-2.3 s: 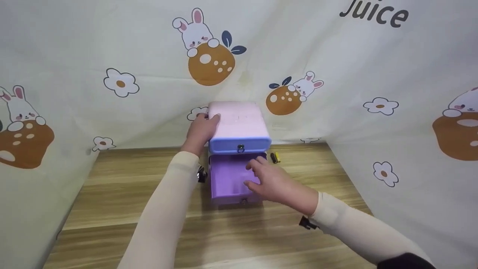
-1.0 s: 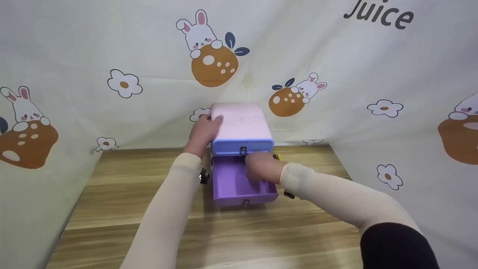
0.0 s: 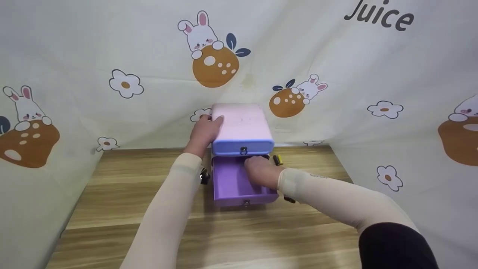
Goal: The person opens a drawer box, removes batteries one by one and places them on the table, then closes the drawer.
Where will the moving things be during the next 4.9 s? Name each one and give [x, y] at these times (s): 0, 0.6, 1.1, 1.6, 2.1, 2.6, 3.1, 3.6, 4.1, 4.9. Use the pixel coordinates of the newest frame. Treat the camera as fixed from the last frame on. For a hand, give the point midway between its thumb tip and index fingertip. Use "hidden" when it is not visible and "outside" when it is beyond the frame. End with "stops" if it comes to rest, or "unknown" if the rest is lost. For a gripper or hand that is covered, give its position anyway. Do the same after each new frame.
red battery: hidden hidden [250, 171] [260, 164] [270, 157] [279, 150] [290, 138] [293, 133] [295, 130] [293, 128]
right hand: [252, 177] [252, 176] [251, 176] [260, 172] [267, 167] [275, 159] [285, 147] [287, 140] [288, 137] [288, 134]

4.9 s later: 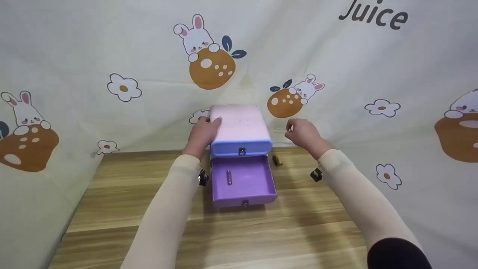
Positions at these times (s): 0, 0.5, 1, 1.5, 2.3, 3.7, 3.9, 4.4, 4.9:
red battery: [291, 129] [290, 131] [289, 136] [287, 140] [287, 143] [285, 147] [285, 148] [285, 150] [284, 153]
right hand: [287, 134] [285, 136] [284, 141] [282, 146] [282, 149] [280, 152] [280, 153] [281, 155] [280, 158]

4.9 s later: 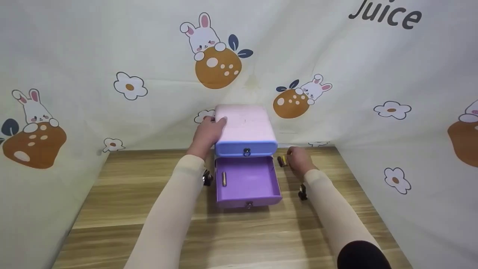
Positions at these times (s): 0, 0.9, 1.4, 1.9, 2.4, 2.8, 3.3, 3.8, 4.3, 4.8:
right hand: [285, 159] [284, 159] [285, 159] [286, 157] [284, 156] [280, 155] [280, 158] [262, 169] [242, 175] [228, 177]

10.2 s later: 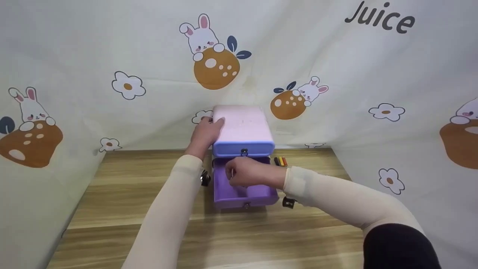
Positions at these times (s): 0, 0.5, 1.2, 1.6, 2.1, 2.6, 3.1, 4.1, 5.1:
gold and black battery: [232, 173] [241, 166] [252, 160] [260, 153] [271, 148] [278, 145] [283, 142] [294, 135] [297, 133]
right hand: [230, 184] [237, 176] [247, 170] [253, 164] [261, 158] [266, 154] [271, 151] [283, 141] [287, 138]

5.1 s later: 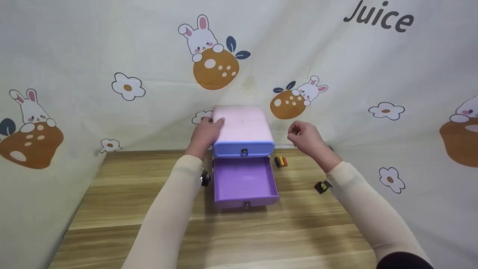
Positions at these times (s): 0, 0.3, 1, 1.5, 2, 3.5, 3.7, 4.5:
gold and black battery: [297, 132] [297, 132] [297, 133] [296, 133] [294, 137] [292, 148] stops
right hand: [287, 137] [287, 137] [289, 138] [289, 138] [288, 142] [286, 153] [287, 154] [286, 157]

